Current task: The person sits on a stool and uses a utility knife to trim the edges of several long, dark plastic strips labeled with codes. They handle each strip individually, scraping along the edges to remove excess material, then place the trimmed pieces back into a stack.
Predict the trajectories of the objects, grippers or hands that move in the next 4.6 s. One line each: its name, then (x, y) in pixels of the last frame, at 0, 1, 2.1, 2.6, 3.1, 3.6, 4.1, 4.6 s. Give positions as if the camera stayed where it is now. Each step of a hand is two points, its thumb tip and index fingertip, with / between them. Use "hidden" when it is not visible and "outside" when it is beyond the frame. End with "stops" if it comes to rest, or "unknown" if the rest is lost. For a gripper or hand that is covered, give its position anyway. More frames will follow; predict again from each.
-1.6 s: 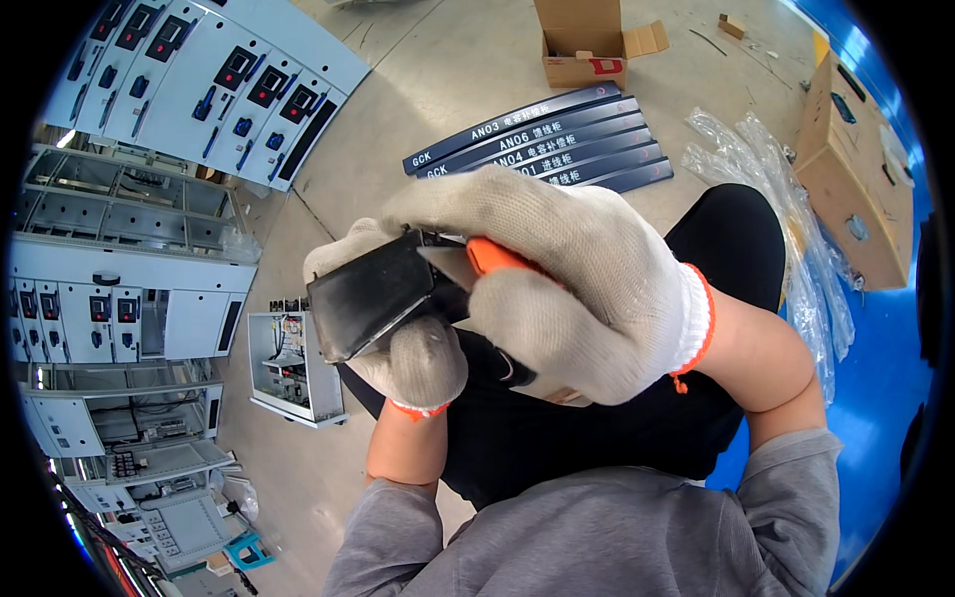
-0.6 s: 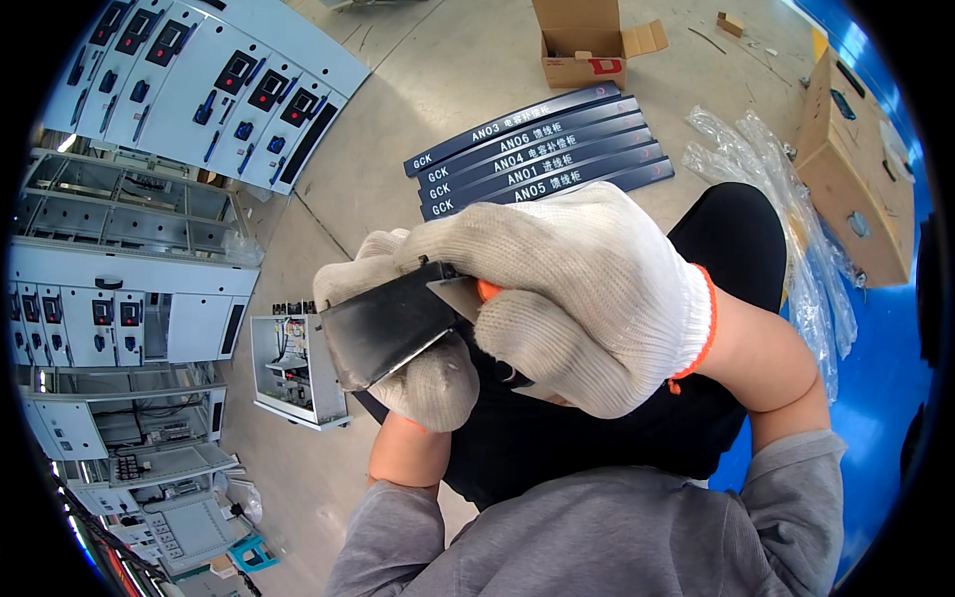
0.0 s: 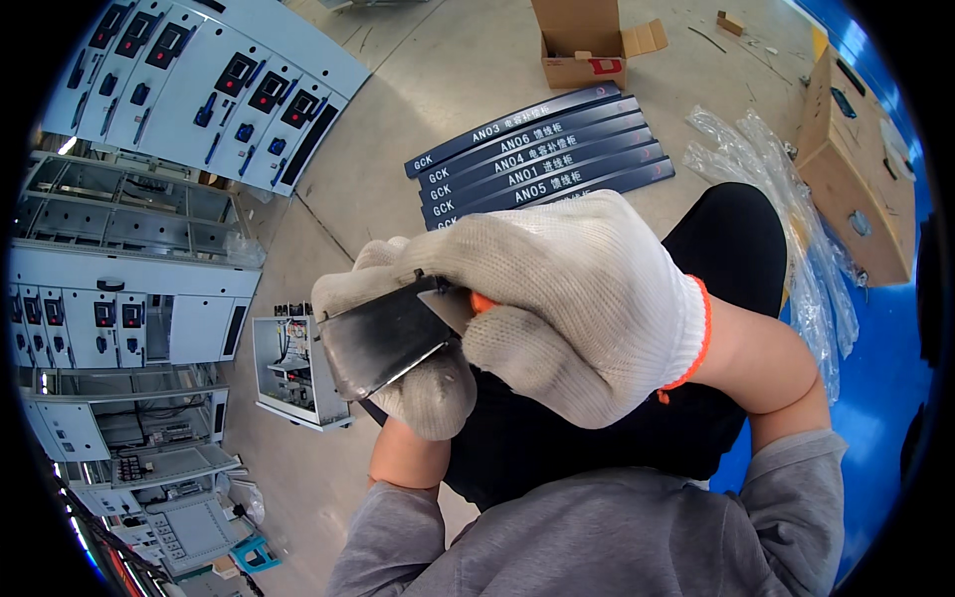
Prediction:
orange utility knife: (477, 303) (463, 295) (461, 360) (458, 389) (461, 403) (475, 335) (445, 277) (442, 291)
dark strip labeled AN07: (391, 336) (384, 332) (382, 326) (390, 332) (410, 343) (406, 339) (403, 299) (409, 332)
left hand: (438, 318)/(388, 266) (373, 330)/(275, 250) (356, 288)/(362, 244) (398, 375)/(362, 247) (326, 323)/(366, 285) (367, 360)/(367, 285) (459, 263)/(403, 221) (495, 281)/(425, 216)
right hand: (491, 317)/(416, 251) (485, 320)/(407, 276) (454, 397)/(440, 341) (452, 409)/(441, 367) (455, 424)/(463, 386) (481, 391)/(446, 340) (442, 325)/(385, 215) (448, 309)/(371, 218)

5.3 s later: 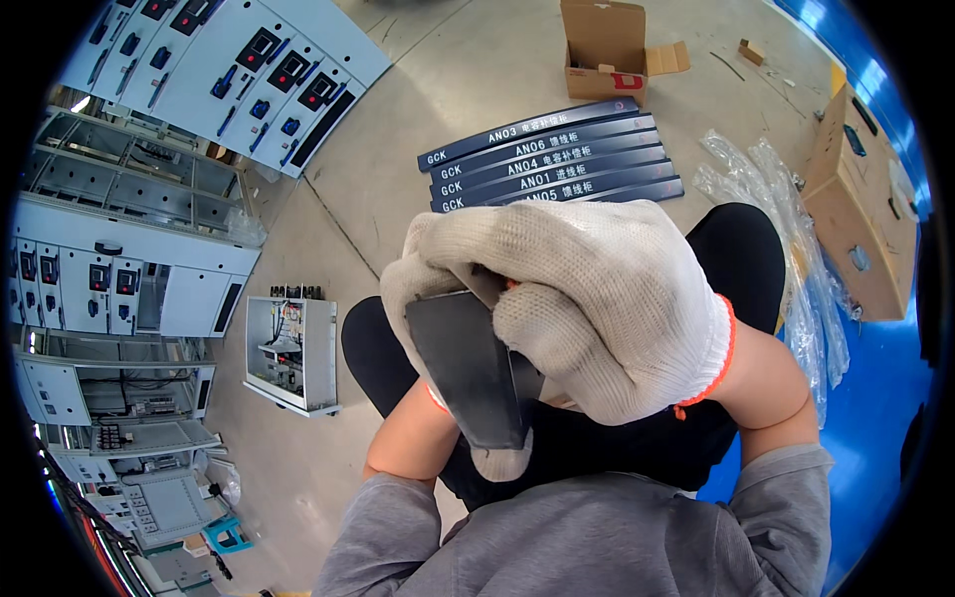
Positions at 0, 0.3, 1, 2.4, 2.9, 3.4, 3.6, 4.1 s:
orange utility knife: (504, 284) (525, 267) (534, 290) (559, 287) (553, 286) (538, 294) (539, 303) (562, 285)
dark strip labeled AN07: (475, 366) (445, 331) (429, 261) (458, 303) (440, 297) (443, 310) (452, 318) (457, 324)
left hand: (538, 303)/(498, 232) (523, 285)/(455, 218) (445, 298)/(394, 226) (528, 327)/(441, 245) (491, 313)/(418, 239) (397, 329)/(409, 237) (524, 339)/(448, 251) (541, 318)/(452, 248)
right hand: (513, 313)/(437, 227) (510, 312)/(447, 216) (516, 320)/(481, 205) (555, 323)/(496, 233) (552, 315)/(477, 221) (547, 329)/(466, 235) (547, 330)/(487, 257) (540, 332)/(501, 261)

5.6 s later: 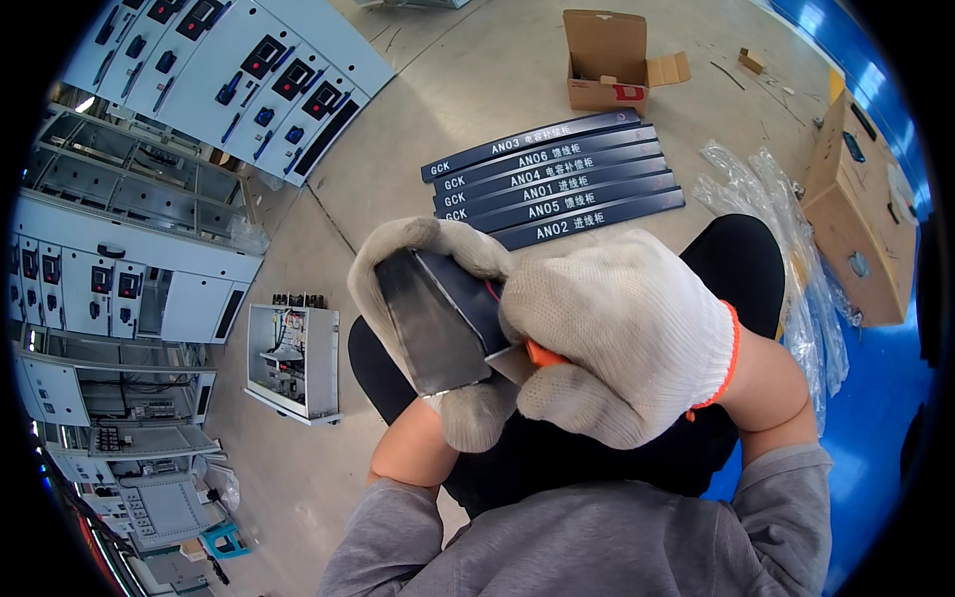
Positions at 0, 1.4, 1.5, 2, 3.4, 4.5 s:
orange utility knife: (540, 354) (545, 289) (545, 289) (542, 301) (541, 288) (551, 293)
dark strip labeled AN07: (445, 321) (476, 341) (475, 341) (483, 356) (471, 335) (444, 329)
left hand: (398, 307)/(411, 232) (557, 324)/(464, 240) (555, 329)/(463, 244) (558, 361)/(519, 270) (543, 331)/(503, 263) (523, 328)/(481, 262)
right hand: (521, 395)/(529, 342) (551, 308)/(487, 187) (551, 305)/(485, 189) (547, 314)/(478, 218) (539, 314)/(471, 225) (546, 315)/(484, 215)

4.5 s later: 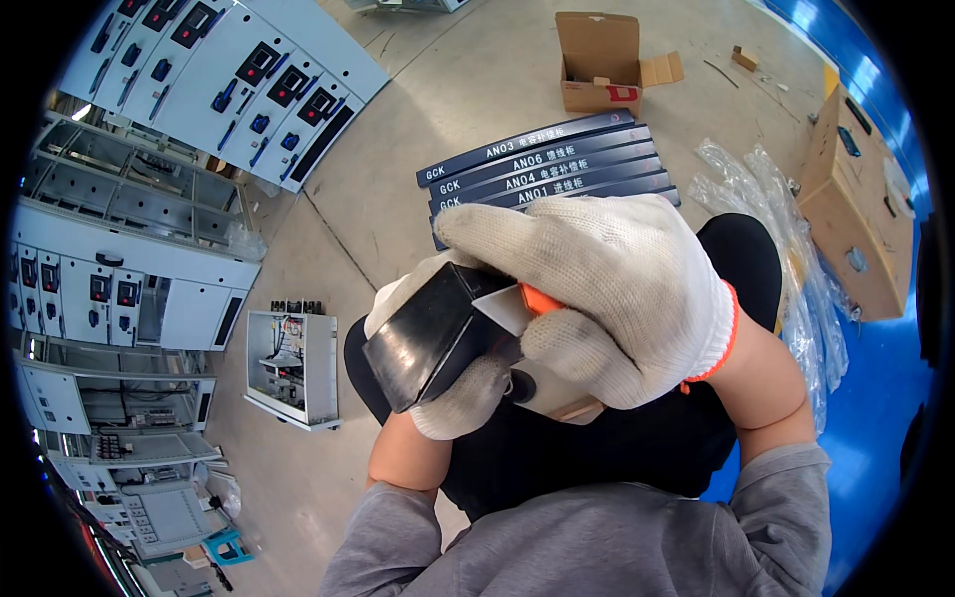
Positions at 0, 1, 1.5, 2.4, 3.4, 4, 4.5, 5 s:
orange utility knife: (537, 300) (524, 325) (535, 297) (650, 222) (665, 168) (691, 172) (697, 170) (730, 145)
dark strip labeled AN07: (436, 336) (429, 347) (474, 382) (537, 283) (568, 212) (344, 258) (305, 283) (368, 260)
left hand: (514, 333)/(471, 268) (494, 324)/(480, 276) (543, 377)/(523, 301) (573, 327)/(504, 235) (606, 277)/(585, 214) (275, 225)/(278, 210) (221, 294)/(230, 268) (221, 321)/(234, 291)
right hand: (532, 322)/(469, 224) (538, 376)/(454, 241) (529, 350)/(463, 262) (577, 281)/(544, 214) (599, 182)/(577, 142) (649, 180)/(672, 198) (677, 175)/(681, 163) (702, 143)/(711, 144)

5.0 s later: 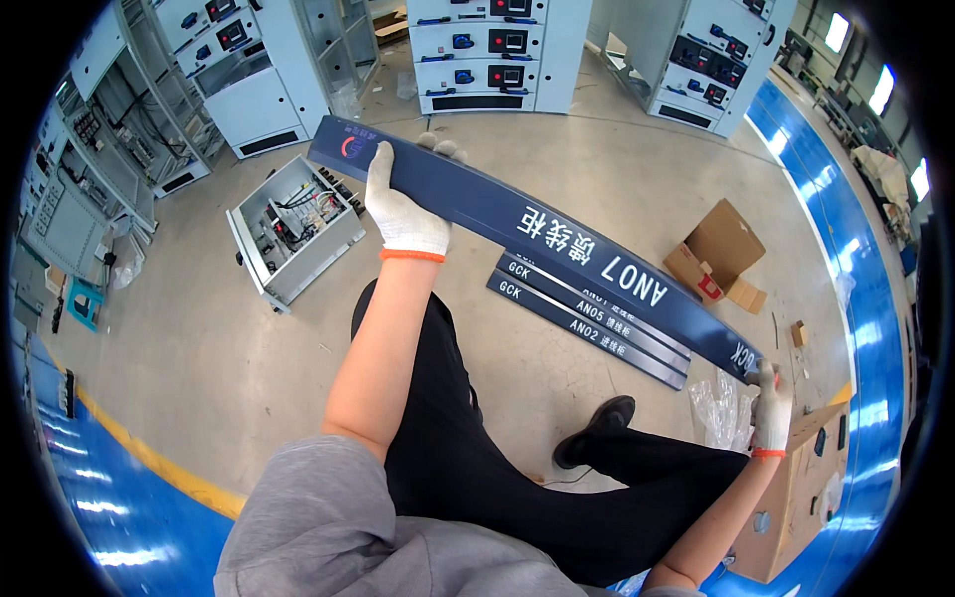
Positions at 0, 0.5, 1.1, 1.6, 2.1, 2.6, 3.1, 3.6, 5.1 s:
orange utility knife: (776, 379) (796, 393) (824, 417) (812, 400) (798, 389) (721, 360) (801, 252) (628, 311) (584, 351)
dark strip labeled AN07: (560, 243) (670, 276) (696, 354) (687, 354) (721, 310) (776, 319) (781, 231) (603, 300) (579, 351)
left hand: (388, 145)/(427, 139) (372, 158)/(399, 153) (497, 255)/(507, 264) (496, 256)/(507, 259) (477, 207)/(493, 210) (610, 331)/(618, 350) (624, 444)/(599, 431) (543, 253)/(522, 284) (525, 295)/(535, 277)
right hand: (765, 366)/(765, 371) (795, 366)/(788, 369) (806, 416)/(820, 368) (780, 422)/(797, 368) (856, 388)/(840, 377) (749, 309)/(748, 314) (773, 239)/(783, 227) (623, 325)/(628, 311) (584, 353)/(586, 344)

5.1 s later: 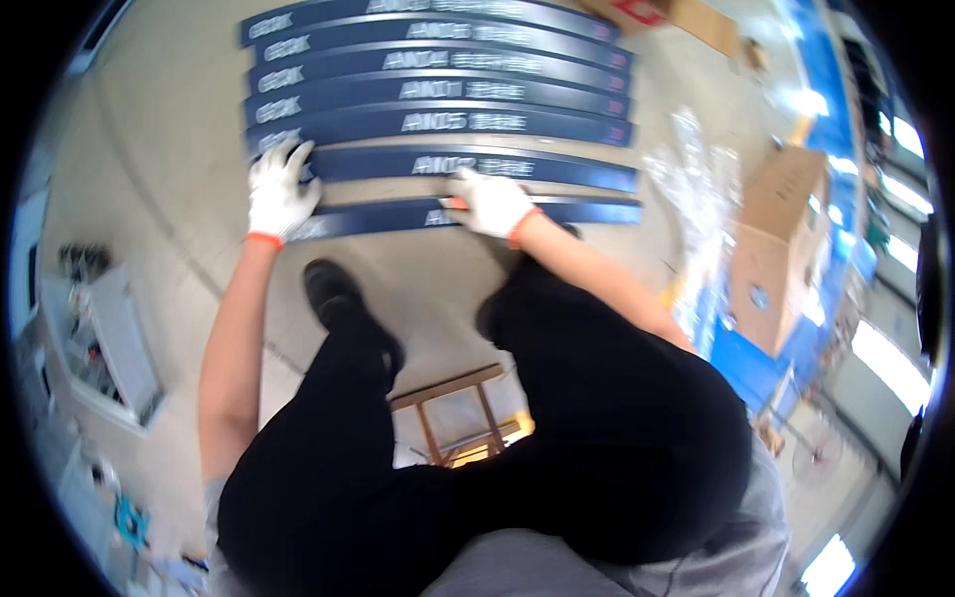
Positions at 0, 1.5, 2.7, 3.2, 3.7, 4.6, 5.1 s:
orange utility knife: (454, 203) (568, 99) (636, 151) (627, 151) (632, 169) hidden hidden
dark strip labeled AN07: (445, 216) (465, 227) stops
dark strip labeled AN02: (448, 164) (445, 196) stops
dark strip labeled AN01: (443, 90) (434, 89) (426, 121) stops
dark strip labeled AN04: (440, 60) (440, 60) (442, 63) (437, 43) (457, 80) hidden hidden
left hand: (311, 180)/(305, 142) (351, 127)/(343, 91) (262, 80)/(251, 86) (173, 60)/(151, 55) (135, 138)/(58, 143) unknown
right hand: (456, 207)/(452, 187) (567, 101)/(563, 86) (632, 107)/(631, 96) (632, 112)/(628, 100) (642, 133)/(636, 116) (600, 236)/(588, 232) (672, 321)/(657, 302)

